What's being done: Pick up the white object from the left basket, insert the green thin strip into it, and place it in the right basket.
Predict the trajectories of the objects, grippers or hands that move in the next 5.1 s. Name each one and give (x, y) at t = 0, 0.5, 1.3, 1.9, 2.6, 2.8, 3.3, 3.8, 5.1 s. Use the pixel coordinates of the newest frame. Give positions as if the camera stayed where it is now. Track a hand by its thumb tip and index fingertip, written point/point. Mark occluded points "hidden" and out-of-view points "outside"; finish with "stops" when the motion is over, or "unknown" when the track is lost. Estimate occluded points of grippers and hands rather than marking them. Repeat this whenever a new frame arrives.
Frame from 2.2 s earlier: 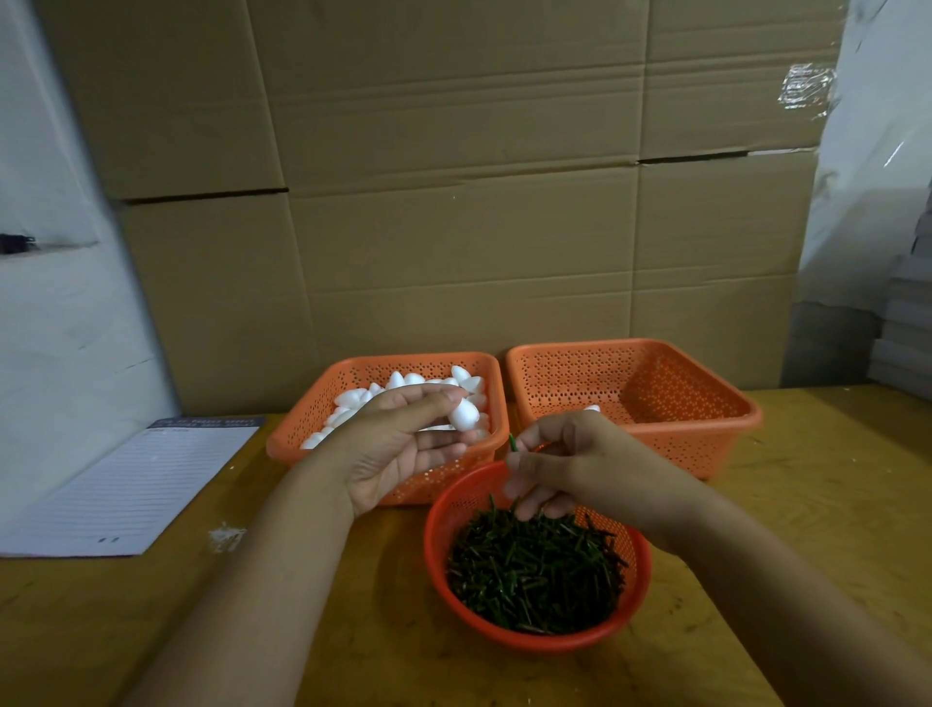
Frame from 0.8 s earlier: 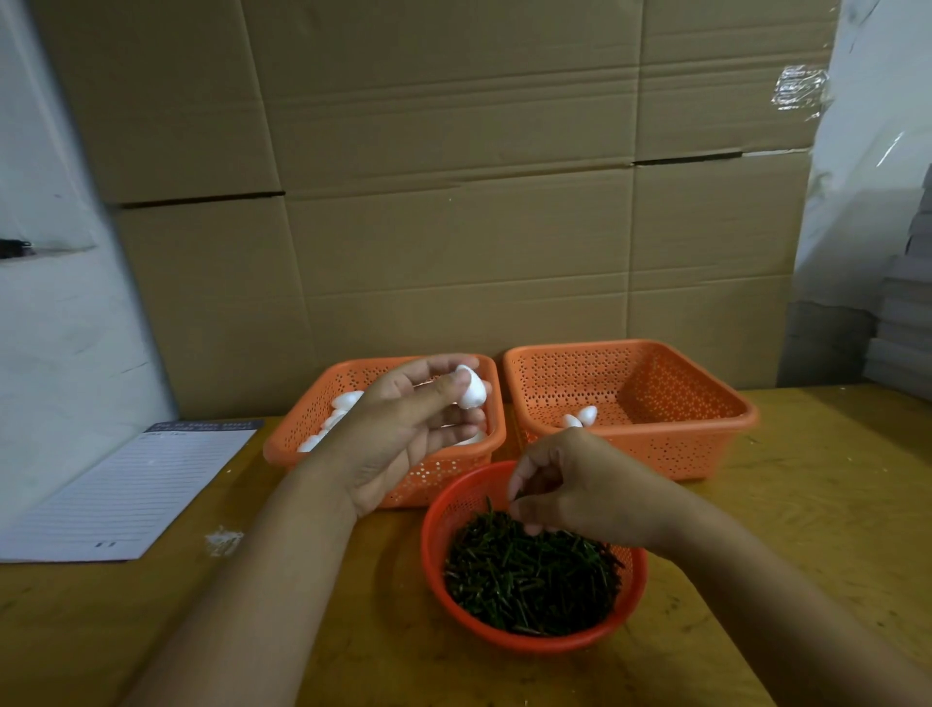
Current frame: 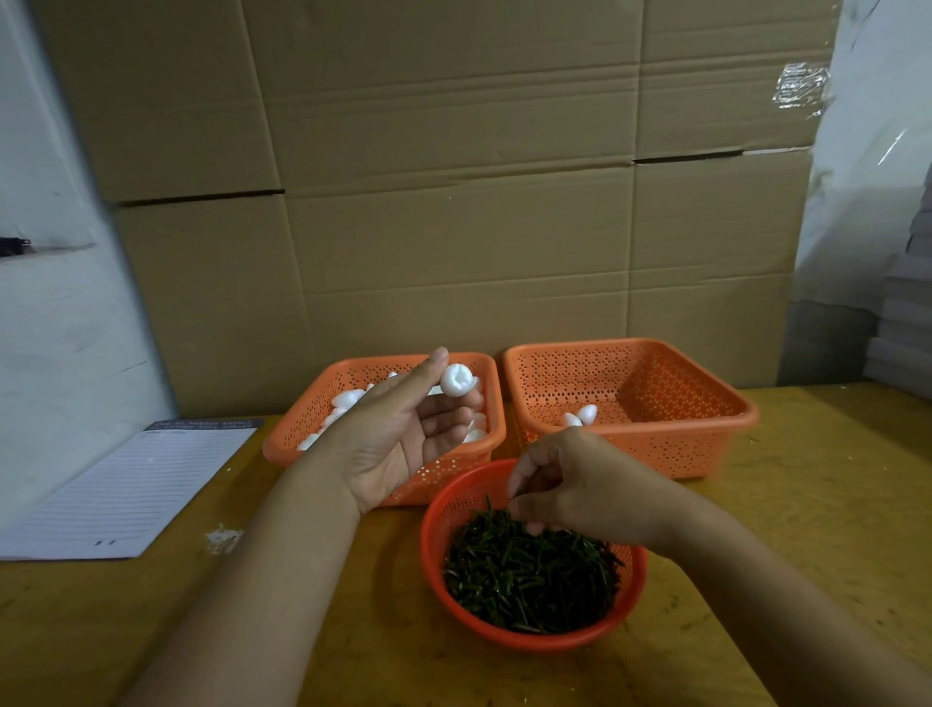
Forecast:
white foam bud: (457, 380) (471, 399) (466, 396) (469, 391) (462, 384) (469, 387) (484, 395) (492, 401) (506, 391)
thin green stem: hidden hidden hidden hidden (508, 448) (519, 405) (519, 394) (520, 400) hidden
left hand: (449, 350)/(473, 382) (468, 408)/(478, 372) (473, 402)/(479, 370) (476, 400)/(486, 372) (457, 368)/(472, 388) (463, 383)/(479, 381) (473, 404)/(487, 381) (484, 416)/(486, 385) (497, 393)/(494, 372)
right hand: (512, 507)/(510, 507) (509, 508)/(510, 508) (509, 507)/(507, 508) (515, 504)/(501, 505) (512, 451)/(504, 447) (535, 409)/(524, 405) (537, 394)/(529, 393) (528, 396)/(524, 396) (501, 423)/(495, 435)

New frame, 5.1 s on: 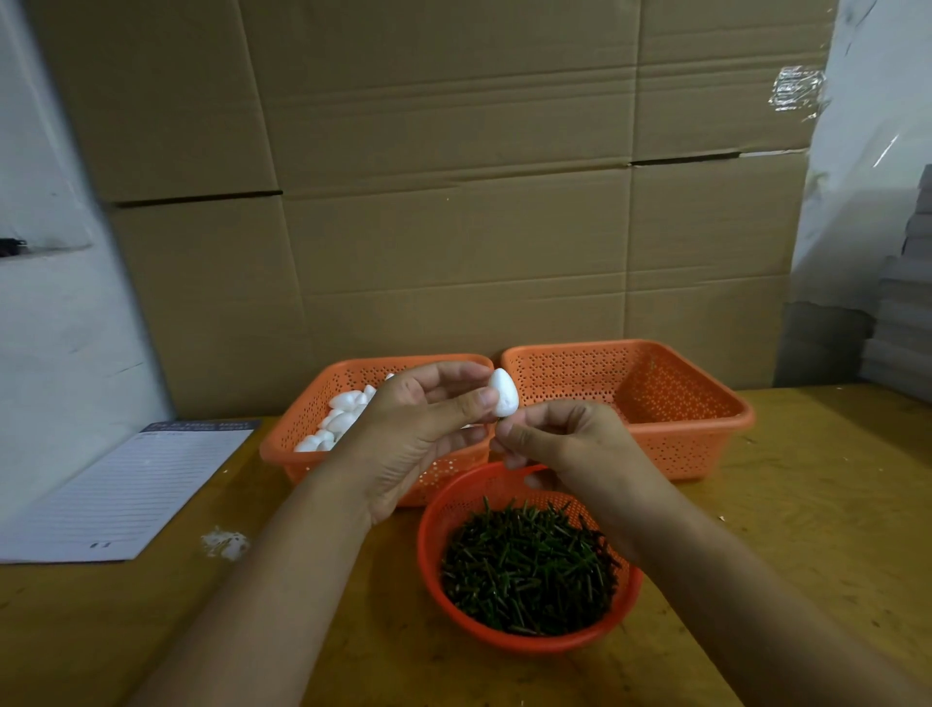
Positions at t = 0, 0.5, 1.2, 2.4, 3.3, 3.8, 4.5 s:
white foam bud: (502, 392) (506, 391) (507, 391) (540, 375) hidden hidden (597, 423)
left hand: (493, 394)/(491, 374) (507, 404)/(503, 379) (511, 402)/(508, 380) (458, 354)/(462, 349) (454, 424)/(445, 417) (465, 437)/(465, 415) (473, 429)/(501, 355)
right hand: (498, 425)/(492, 436) (501, 424)/(496, 437) (506, 422)/(502, 437) (531, 406)/(528, 420) (558, 420)/(544, 423) (516, 450)/(505, 465) (516, 474)/(503, 482)

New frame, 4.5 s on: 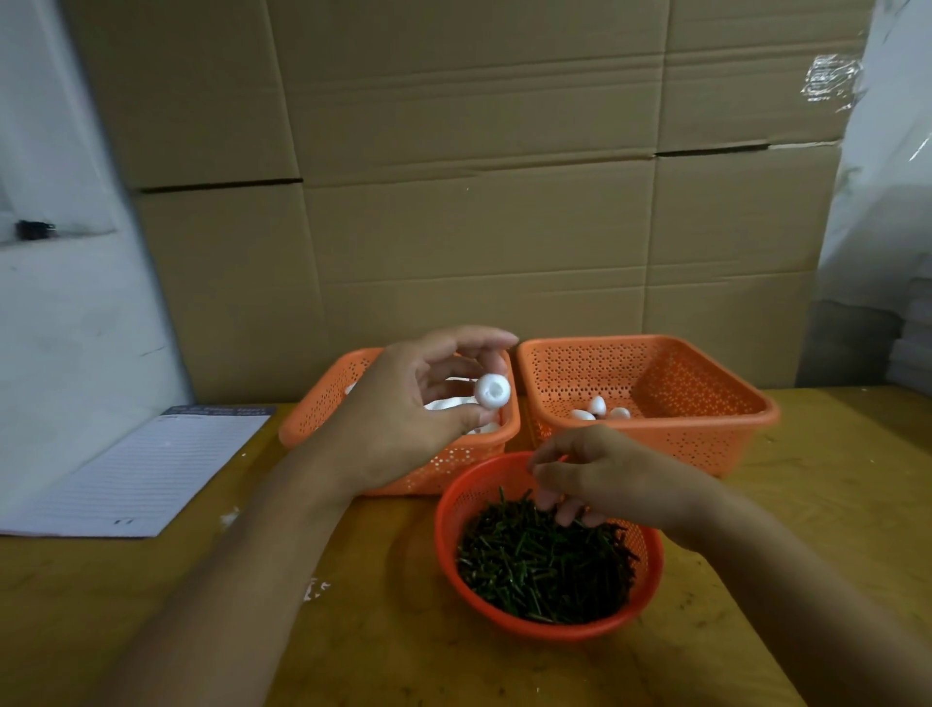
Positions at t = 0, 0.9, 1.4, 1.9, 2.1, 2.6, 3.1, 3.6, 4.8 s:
white foam bud: (492, 391) (469, 338) (464, 341) (467, 355) (462, 348) (487, 377) (472, 372) (463, 372) (495, 381)
thin green stem: hidden hidden hidden hidden hidden hidden hidden (507, 447) (516, 401)
left hand: (494, 416)/(525, 341) (461, 320)/(490, 352) (455, 325)/(483, 349) (460, 339)/(492, 359) (455, 332)/(479, 355) (492, 361)/(499, 372) (471, 342)/(488, 376) (459, 347)/(476, 373) (491, 359)/(509, 381)
right hand: (534, 464)/(520, 471) (532, 465)/(519, 469) (532, 467)/(520, 471) (532, 468)/(519, 473) (532, 468)/(519, 473) (526, 516)/(510, 492) (528, 524)/(512, 530) (521, 458)/(512, 460) (525, 403)/(520, 427)

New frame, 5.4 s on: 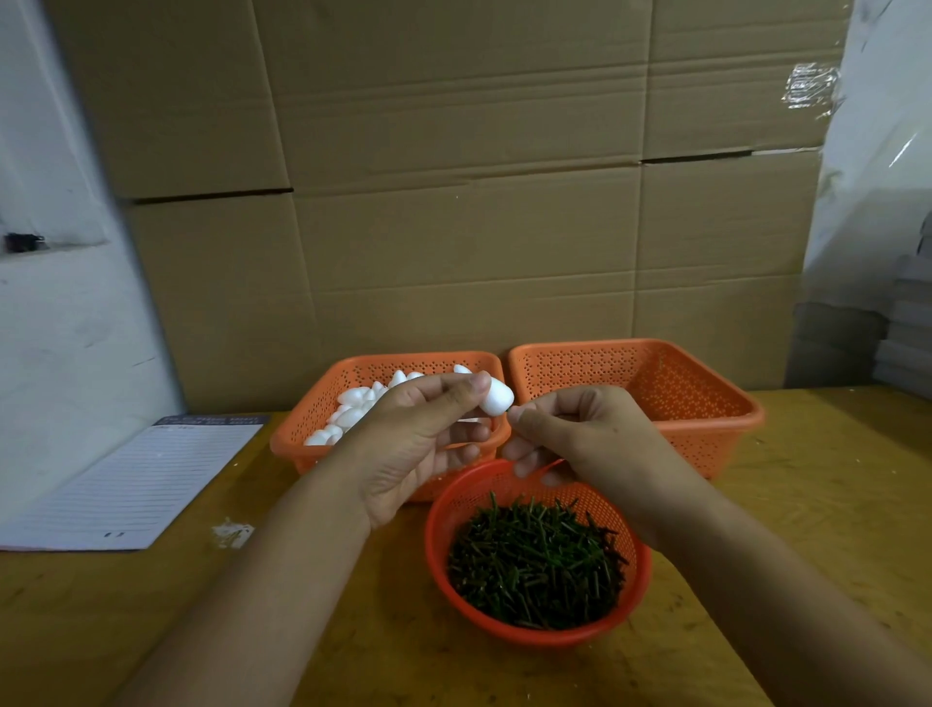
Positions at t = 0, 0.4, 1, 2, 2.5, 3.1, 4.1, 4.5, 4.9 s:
white foam bud: (494, 395) (512, 365) (505, 378) (499, 374) (502, 368) (504, 374) (501, 382) (512, 367) (517, 370)
left hand: (493, 382)/(507, 391) (511, 384)/(498, 362) (518, 389)/(506, 369) (505, 382)/(506, 364) (508, 379)/(504, 359) (510, 384)/(505, 368) (505, 387)/(513, 376) (458, 342)/(477, 351) (412, 367)/(419, 364)
right hand: (512, 411)/(506, 431) (517, 395)/(505, 409) (505, 411)/(498, 428) (510, 409)/(503, 424) (514, 402)/(503, 412) (507, 409)/(502, 422) (507, 413)/(496, 434) (513, 399)/(504, 418) (519, 401)/(512, 417)

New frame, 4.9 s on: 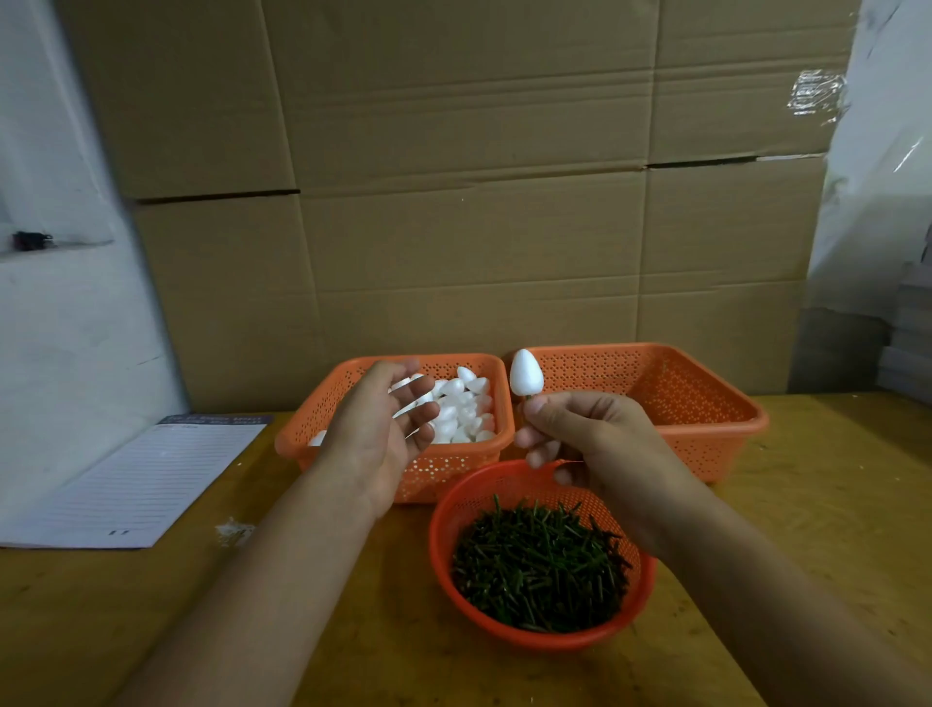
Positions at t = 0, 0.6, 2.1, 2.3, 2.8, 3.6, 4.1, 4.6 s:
white foam bud: (526, 373) (576, 386) (657, 423) stops
left hand: (417, 369)/(424, 366) (402, 389)/(409, 378) (454, 445)/(438, 422) (457, 439)/(440, 416) (473, 387)/(478, 385) (470, 394)/(485, 396) (464, 390)/(479, 394) (474, 398)/(490, 394)
right hand: (525, 404)/(517, 419) (573, 404)/(565, 413) (500, 518)/(499, 521) (502, 511)/(500, 516) (509, 539)/(494, 507) (519, 527)/(504, 531) (533, 421)/(521, 458) (533, 422)/(524, 449)

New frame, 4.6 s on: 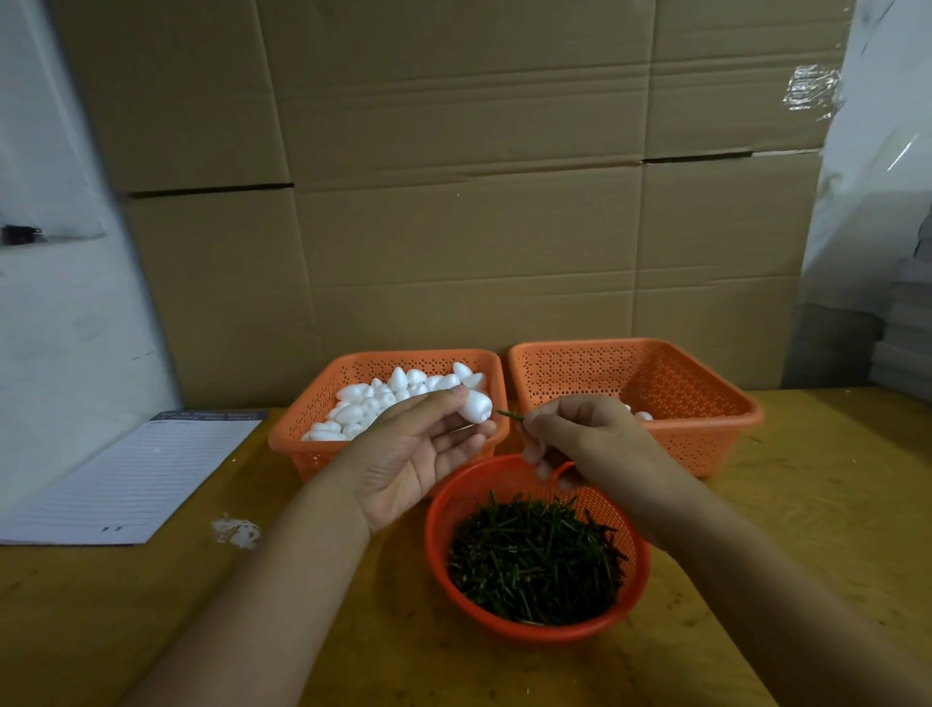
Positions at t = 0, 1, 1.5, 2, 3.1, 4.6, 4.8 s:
white foam bud: (475, 407) (478, 409) (458, 396) (456, 397) (462, 370) (473, 384) (476, 386)
thin green stem: (510, 415) (504, 424) (507, 470) (500, 480) (501, 479) (510, 402) (508, 406)
left hand: (470, 392)/(487, 389) (474, 395)/(487, 395) (464, 389)/(474, 367) (474, 419)/(474, 369) (468, 375)/(476, 363) (483, 395)/(481, 376) (486, 400)/(482, 377)
right hand: (529, 417)/(521, 443) (519, 427)/(514, 452) (518, 466)/(515, 488) (519, 478)/(517, 498) (516, 477)/(517, 497) (525, 412)/(514, 434) (523, 412)/(513, 439)

